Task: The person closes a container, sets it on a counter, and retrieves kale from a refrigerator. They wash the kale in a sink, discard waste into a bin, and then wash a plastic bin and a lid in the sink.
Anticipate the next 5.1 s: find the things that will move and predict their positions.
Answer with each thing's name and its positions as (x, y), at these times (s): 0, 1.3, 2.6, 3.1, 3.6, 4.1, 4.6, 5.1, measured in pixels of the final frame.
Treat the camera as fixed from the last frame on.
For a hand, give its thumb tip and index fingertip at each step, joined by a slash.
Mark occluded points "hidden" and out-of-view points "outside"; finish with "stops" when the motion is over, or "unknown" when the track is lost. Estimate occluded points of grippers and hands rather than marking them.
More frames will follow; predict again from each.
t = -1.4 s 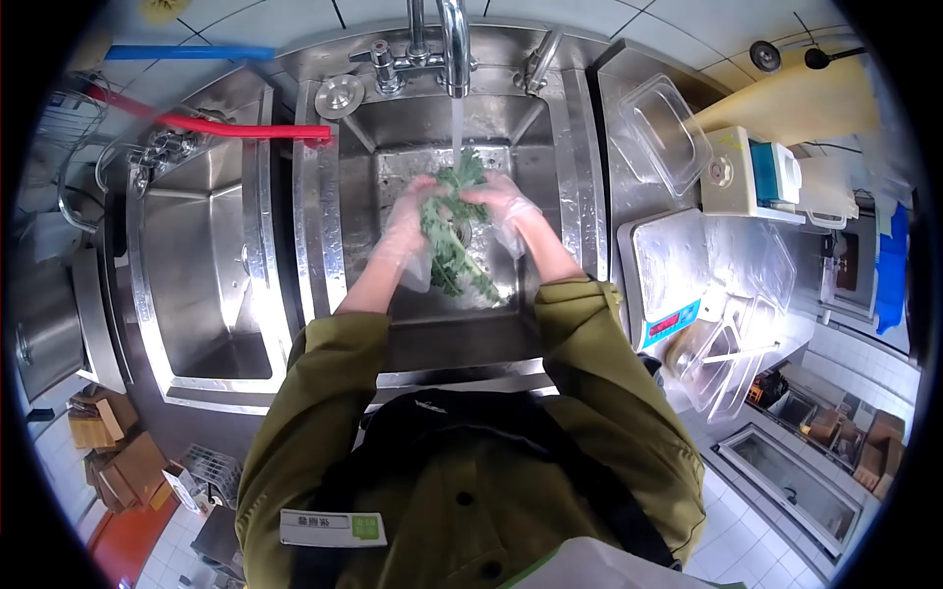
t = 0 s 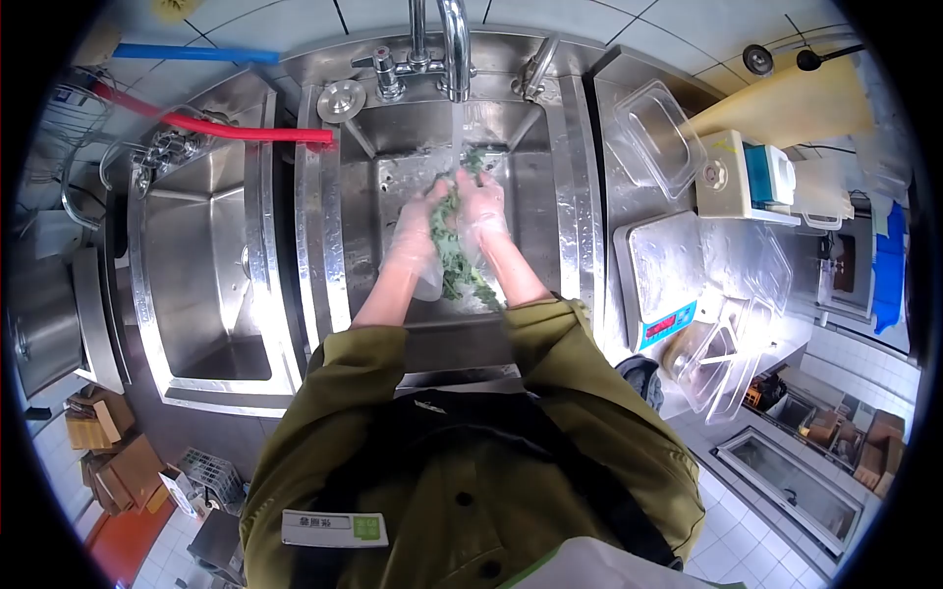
green kale stalk: (455, 240) (469, 247) (449, 264) (471, 233) (461, 210) (449, 233) (431, 252) (459, 238)
left hand: (441, 182)/(443, 180) (497, 232)/(479, 214) (426, 176)/(446, 197) (449, 186)/(459, 188) (444, 177)/(443, 191) (410, 173)/(427, 176) (408, 186)/(412, 191) (442, 193)/(451, 196)
right hand: (463, 169)/(461, 174) (512, 212)/(505, 207) (653, 120)/(671, 122) (474, 203)/(476, 196) (466, 167)/(484, 161) (452, 181)/(467, 175) (496, 217)/(496, 211) (579, 152)/(586, 136)

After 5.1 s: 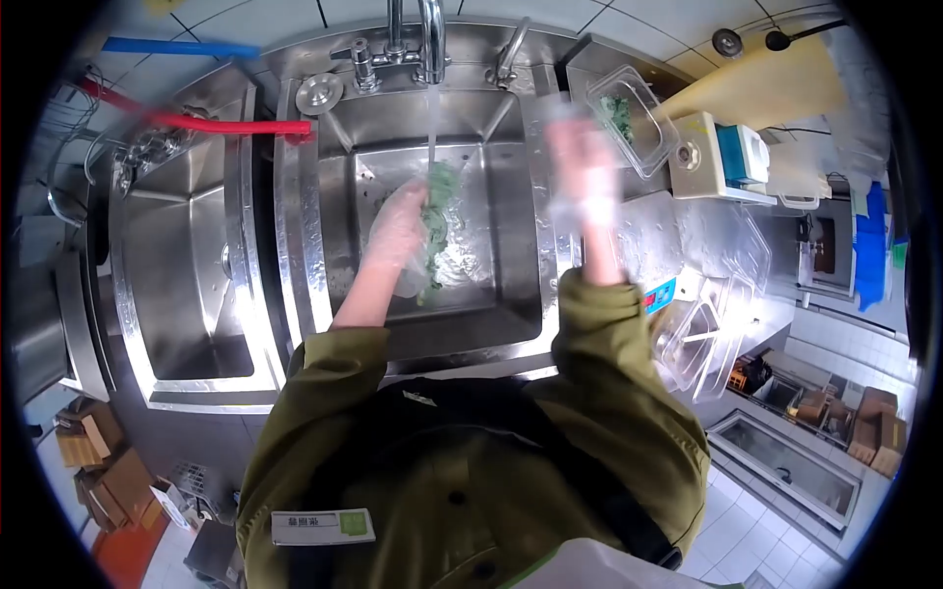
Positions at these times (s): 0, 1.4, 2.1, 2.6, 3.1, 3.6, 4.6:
green kale stalk: (436, 224) (423, 254) (402, 235) (410, 218) (431, 214) (441, 211) (438, 191)
left hand: (419, 179)/(427, 183) (390, 179)/(400, 181) (396, 227)/(381, 234) (392, 239)/(394, 237) (432, 189)/(426, 191) (443, 184)/(426, 166) (441, 186)/(431, 186)
right hand: (553, 130)/(559, 116) (431, 242)/(433, 242) (657, 110)/(669, 113) (407, 245)/(427, 232) (453, 206)/(447, 203) (447, 174)/(456, 173) (454, 181)/(454, 170)

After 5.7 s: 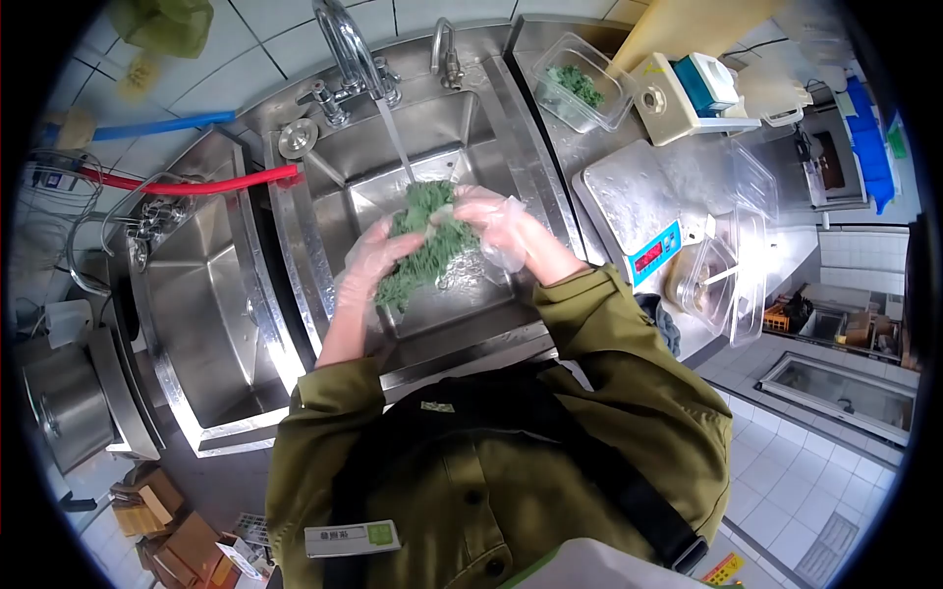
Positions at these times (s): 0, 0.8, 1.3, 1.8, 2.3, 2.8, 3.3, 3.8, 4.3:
green kale stalk: (421, 243) (426, 205) (431, 213) (408, 206) (432, 195) (402, 212) (423, 239) (429, 237) (422, 234)
left hand: (425, 234)/(433, 220) (418, 188)/(417, 187) (405, 172)/(409, 171) (380, 163)/(383, 161) (401, 160)/(401, 155) (349, 177)/(360, 173) (401, 169)/(445, 186) (401, 184)/(409, 181) (397, 188)/(406, 183)
right hand: (450, 219)/(431, 202) (567, 83)/(595, 83) (426, 189)/(428, 172) (591, 76)/(586, 77) (445, 192)/(445, 174) (586, 96)/(577, 106) (436, 195)/(421, 145) (412, 182)/(415, 175) (441, 166)/(432, 166)

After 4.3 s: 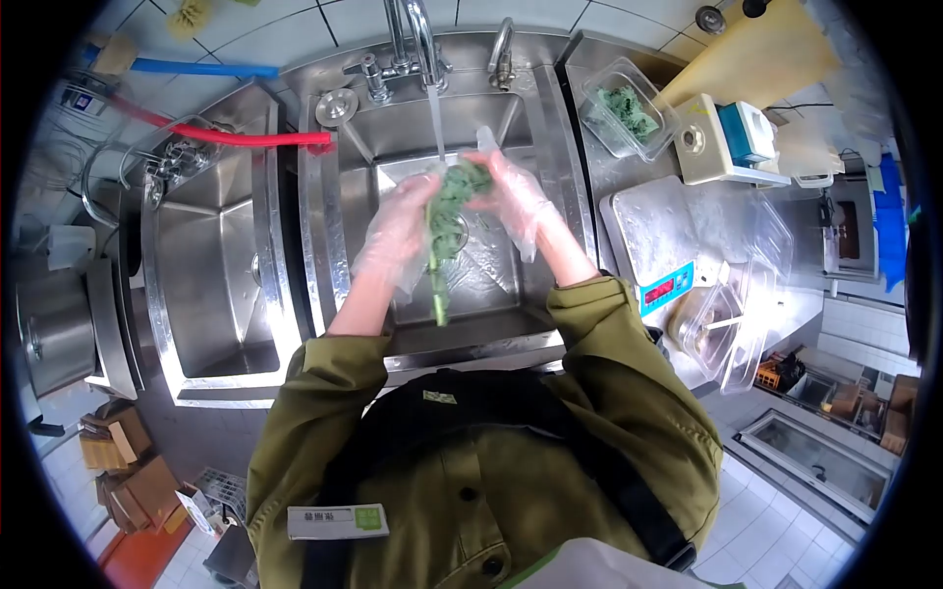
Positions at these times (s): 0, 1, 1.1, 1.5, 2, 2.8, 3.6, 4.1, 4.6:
green kale stalk: (446, 228) (434, 223) (438, 226) (424, 227) (424, 216) (418, 271) (378, 247) (382, 242) (388, 249)
left hand: (431, 178)/(440, 174) (373, 163)/(381, 165) (381, 159)/(388, 159) (381, 168)/(388, 171) (386, 160)/(391, 162) (388, 236)/(386, 254) (393, 263)/(388, 264) (398, 250)/(401, 259) (407, 251)/(421, 248)
right hand: (480, 165)/(469, 163) (476, 199)/(465, 183) (467, 204)/(458, 186) (441, 242)/(434, 219) (636, 99)/(654, 96) (629, 113)/(636, 117) (475, 206)/(485, 211) (436, 72)/(447, 72) (415, 284)/(421, 288)

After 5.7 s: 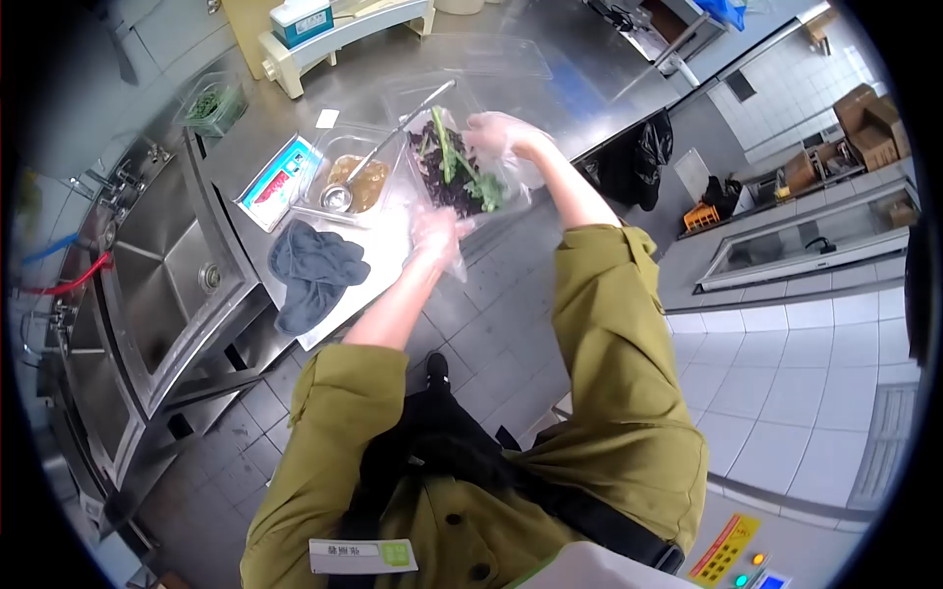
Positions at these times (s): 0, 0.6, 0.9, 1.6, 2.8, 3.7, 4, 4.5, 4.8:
green kale stalk: (445, 147) (527, 286) (466, 395) (228, 455) outside outside outside hidden hidden
large clear plastic bin: (460, 159) (513, 267) (445, 376) (210, 456) outside outside outside (164, 529) (95, 333)
left hand: (451, 213)/(439, 193) (422, 260)/(455, 237) (346, 371)/(383, 342) (247, 558)/(247, 557) outside outside outside outside (75, 409)/(75, 392)
right hand: (472, 142)/(470, 129) (570, 219)/(574, 221) (531, 354)/(531, 350) (219, 421)/(223, 420) outside outside outside (144, 480)/(143, 468) (104, 232)/(111, 229)

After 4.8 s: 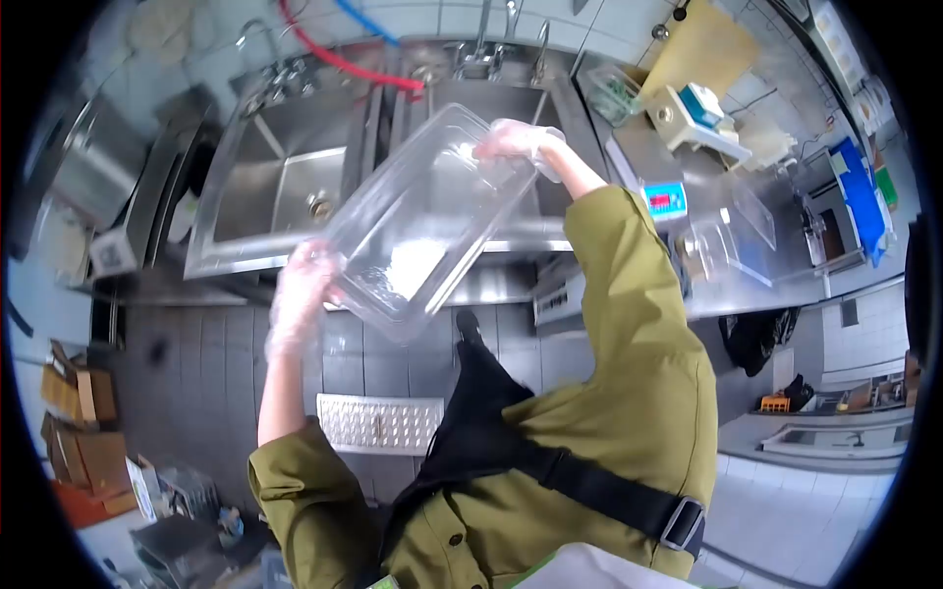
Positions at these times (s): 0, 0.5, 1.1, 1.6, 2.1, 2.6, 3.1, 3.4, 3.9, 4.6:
large clear plastic bin: (424, 221) (489, 177) (516, 173) stops
left hand: (342, 264)/(336, 244) (471, 187)/(461, 189) (428, 160)/(417, 157) (238, 516)/(242, 503) (237, 502)/(241, 494) (281, 533)/(277, 523) outside outside (322, 513)/(310, 489) (296, 381)/(288, 366)
right hand: (492, 155)/(482, 153) (511, 54)/(512, 57) (428, 117)/(422, 131) (270, 518)/(266, 514) (246, 501)/(243, 498) (231, 490)/(228, 490) (255, 524)/(255, 523) (293, 565)/(295, 565) (667, 292)/(668, 285) (721, 198)/(724, 204)

